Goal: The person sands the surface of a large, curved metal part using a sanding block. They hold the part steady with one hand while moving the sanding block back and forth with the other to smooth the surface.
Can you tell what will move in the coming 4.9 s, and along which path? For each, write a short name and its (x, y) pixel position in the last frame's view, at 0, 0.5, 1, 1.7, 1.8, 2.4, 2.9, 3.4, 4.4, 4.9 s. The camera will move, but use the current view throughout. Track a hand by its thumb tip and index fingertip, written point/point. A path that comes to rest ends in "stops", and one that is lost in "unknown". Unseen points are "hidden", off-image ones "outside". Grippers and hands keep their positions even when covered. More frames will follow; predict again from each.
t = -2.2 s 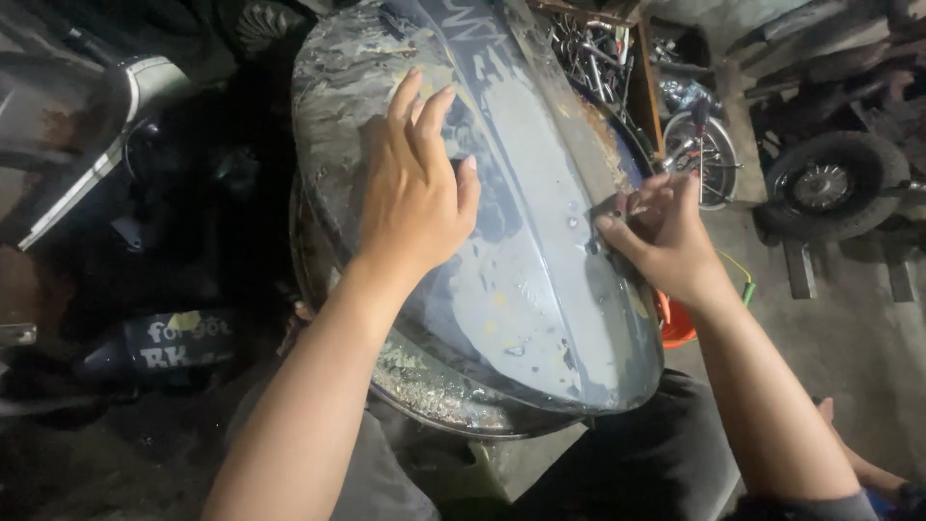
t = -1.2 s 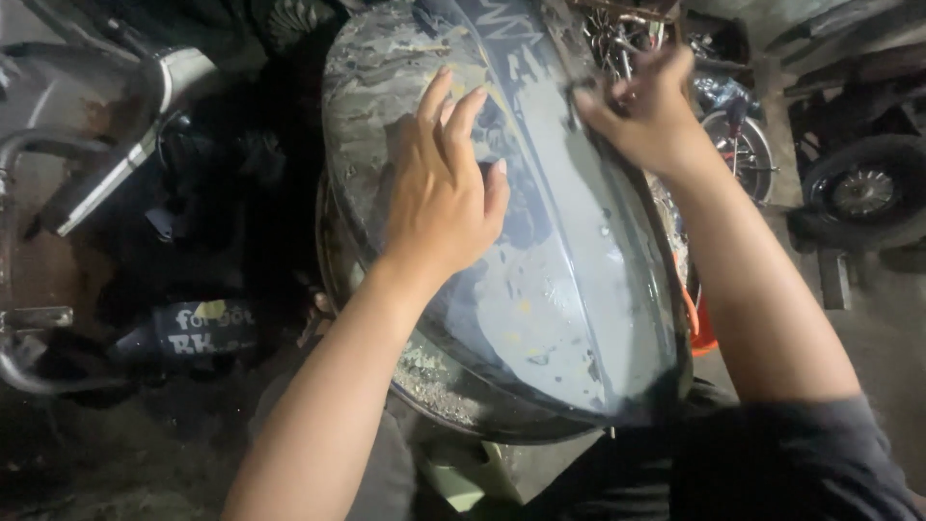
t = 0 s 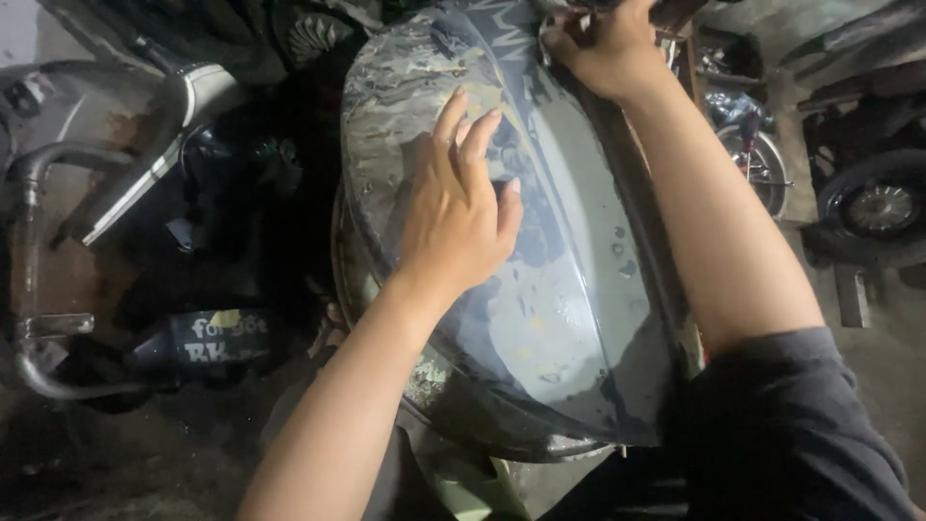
folded maroon sandpaper: (558, 32) (641, 211) (568, 45) (586, 123) (607, 179) (543, 87) (515, 64) (573, 181) (570, 191) (543, 93)
large curved grey metal panel: (521, 220) (519, 233) (516, 222) (516, 240) (513, 239) (512, 236) (518, 240) (512, 235) (519, 243) (526, 240)
left hand: (509, 178)/(493, 118) (508, 181)/(495, 124) (507, 180)/(496, 124) (504, 182)/(488, 121) (507, 183)/(489, 123) (493, 177)/(483, 123) (484, 176)/(480, 125) (488, 174)/(482, 125) (493, 175)/(481, 126) (497, 178)/(486, 127)
right hand: (550, 35)/(571, 28) (634, 221)/(693, 201) (545, 52)/outside (589, 145)/(589, 114) (607, 214)/(600, 164) (536, 134)/(533, 78) (522, 87)/(500, 58) (556, 256)/(555, 190) (582, 242)/(555, 201) (541, 118)/(533, 110)

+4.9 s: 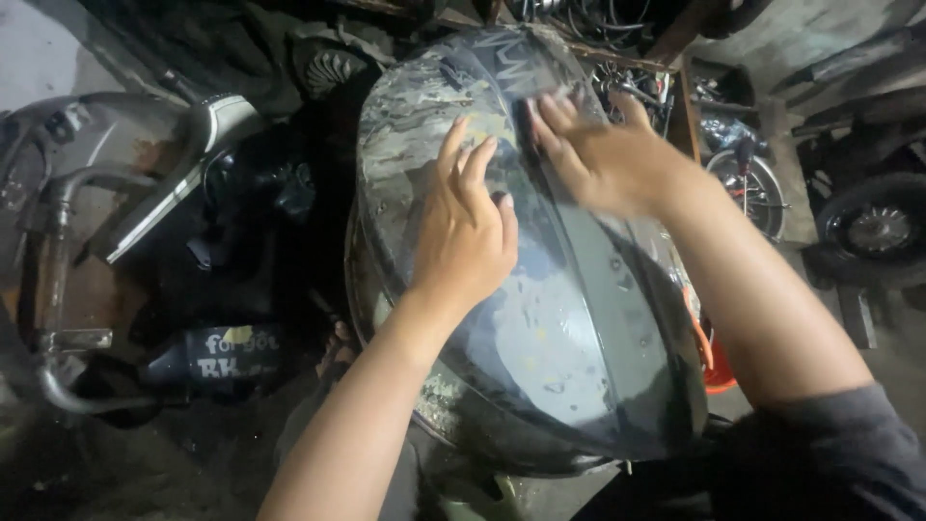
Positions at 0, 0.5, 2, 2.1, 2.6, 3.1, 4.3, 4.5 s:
folded maroon sandpaper: (544, 116) (506, 54) (525, 125) (552, 181) (593, 264) (500, 77) (634, 309) (644, 302)
large curved grey metal panel: (530, 249) (526, 244) (525, 250) (522, 247) (519, 243) (521, 243) (551, 245) (561, 240)
left hand: (503, 192)/(493, 146) (501, 189)/(490, 140) (489, 191)/(480, 147) (491, 188)/(479, 144) (492, 188)/(483, 145) (494, 189)/(485, 145) (613, 346)/(647, 334) (653, 391)/(659, 319)
right hand: (542, 138)/(535, 132) (521, 67)/(531, 81) (527, 150)/(515, 137) (559, 232)/(538, 182) (575, 381)/(581, 282) (486, 96)/(490, 70) (740, 314)/(705, 312) (689, 285)/(685, 271)

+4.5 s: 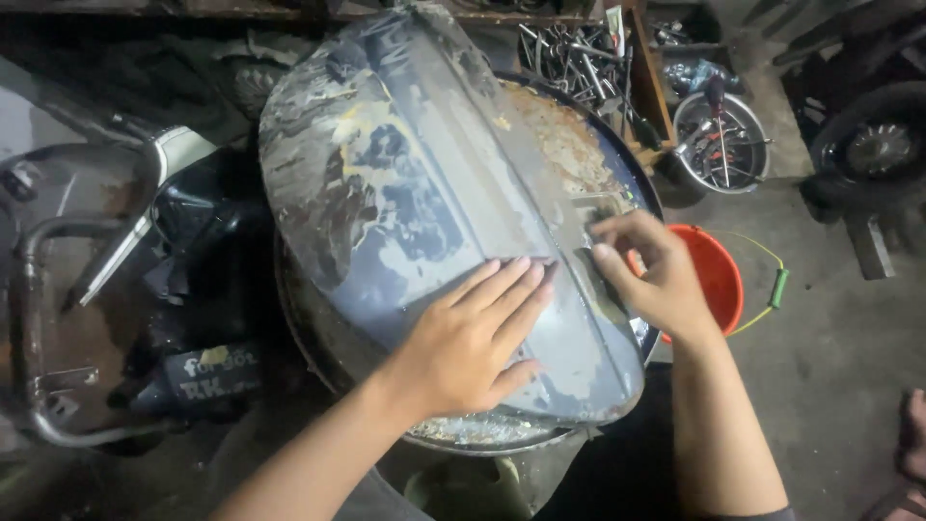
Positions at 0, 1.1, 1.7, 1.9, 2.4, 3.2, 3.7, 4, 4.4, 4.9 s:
folded maroon sandpaper: (532, 272) (433, 58) (409, 40) (403, 20) (490, 183) (425, 65) (410, 49) (391, 4) (473, 161) outside
large curved grey metal panel: (449, 220) (473, 233) (467, 239) (476, 249) (467, 249) (470, 251) (470, 250) (471, 244) stops
left hand: (547, 364)/(551, 288) (434, 90)/(446, 70) (414, 77)/(412, 38) (404, 36)/(414, 26) (492, 240)/(511, 194) (420, 89)/(436, 45) (415, 74)/(429, 38) (391, 19)/(410, 9) (468, 202)/(496, 157) outside/(415, 1)
right hand: (597, 247)/(592, 233) (593, 260)/(587, 270) (592, 261)/(583, 265) (587, 260)/(596, 282) stops

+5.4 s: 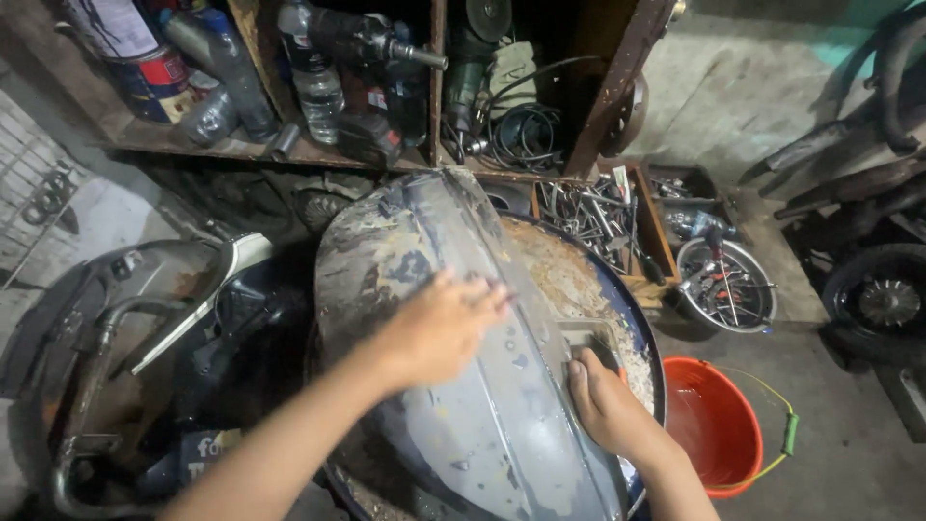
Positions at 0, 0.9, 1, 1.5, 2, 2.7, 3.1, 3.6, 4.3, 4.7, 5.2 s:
folded maroon sandpaper: (492, 295) (477, 244) (507, 305) (474, 170) (491, 202) (466, 165) (496, 210) (451, 194) (512, 312) (431, 174) (442, 244)
left hand: (479, 327)/(515, 294) (467, 268)/(493, 235) (493, 328)/(524, 296) (461, 176)/(484, 168) (476, 228)/(505, 192) (450, 176)/(476, 162) (483, 228)/(516, 221) (433, 207)/(468, 200) (480, 343)/(524, 334) (416, 183)/(440, 177) (418, 268)/(463, 237)

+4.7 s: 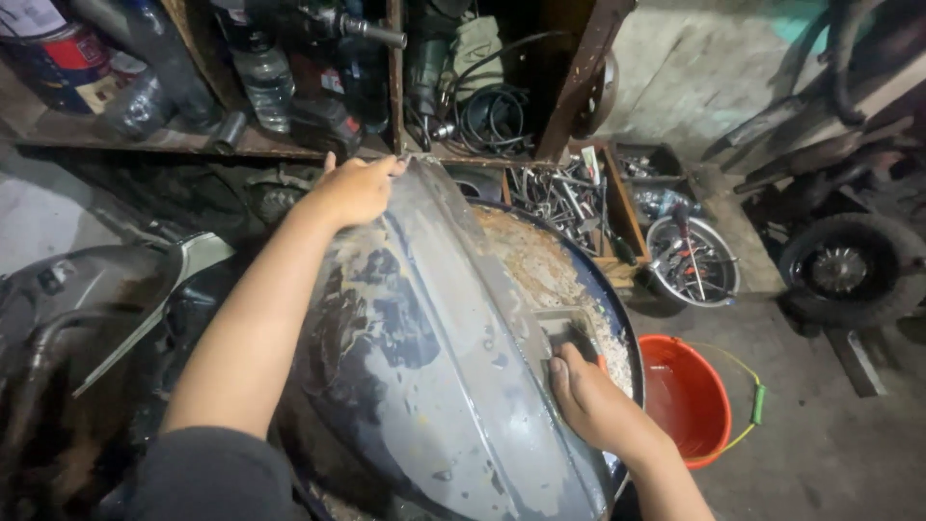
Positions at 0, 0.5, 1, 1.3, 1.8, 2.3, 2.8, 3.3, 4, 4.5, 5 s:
folded maroon sandpaper: (394, 166) (410, 246) (421, 276) (393, 236) (518, 478) (389, 261) (474, 436) (395, 239) (445, 397) (435, 381) (404, 352)
left hand: (378, 177)/(404, 168) (385, 274)/(433, 236) (398, 306)/(429, 282) (376, 272)/(402, 246) outside/(530, 518) (380, 282)/(397, 241) (442, 479)/(490, 466) (380, 263)/(400, 237) (426, 430)/(463, 421) (444, 437)/(454, 395) (406, 376)/(415, 373)
right hand: (552, 366)/(565, 388) (552, 364)/(565, 386) (560, 362)/(554, 367) (555, 363)/(550, 365) (560, 361)/(554, 364) (555, 360)/(566, 383) (557, 360)/(566, 384) (560, 361)/(555, 366) (555, 364)/(561, 387) (555, 362)/(565, 385) (563, 360)/(554, 368)

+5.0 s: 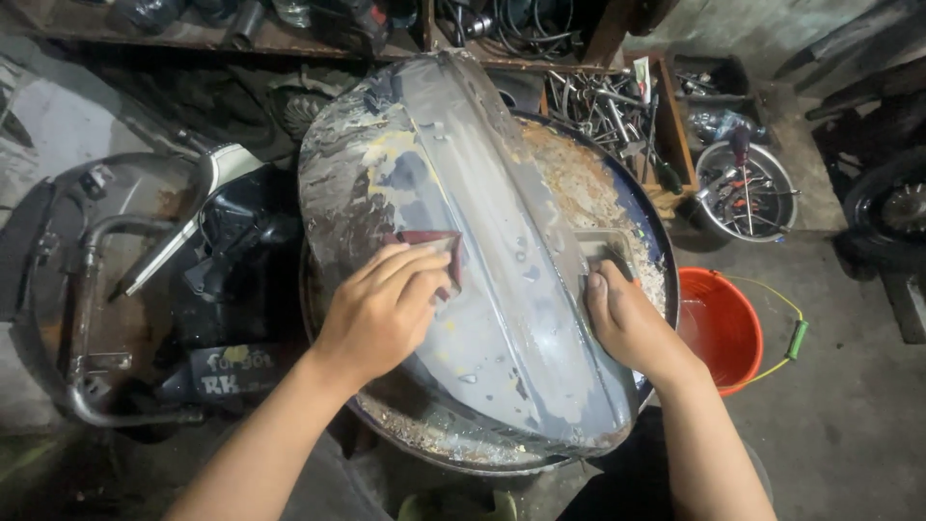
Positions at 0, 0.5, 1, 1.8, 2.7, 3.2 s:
folded maroon sandpaper: (433, 258) (431, 265) (428, 246) (450, 202) (482, 273) (443, 163)
left hand: (435, 281)/(443, 279) (428, 294)/(439, 284) (439, 276)/(448, 253) (456, 222)/(453, 194) (485, 285)/(480, 281) (451, 166)/(425, 184)
right hand: (597, 280)/(586, 289) (596, 279)/(585, 289) (595, 279)/(588, 292) (597, 280)/(587, 291) (595, 282)/(588, 292) (591, 282)/(599, 306)

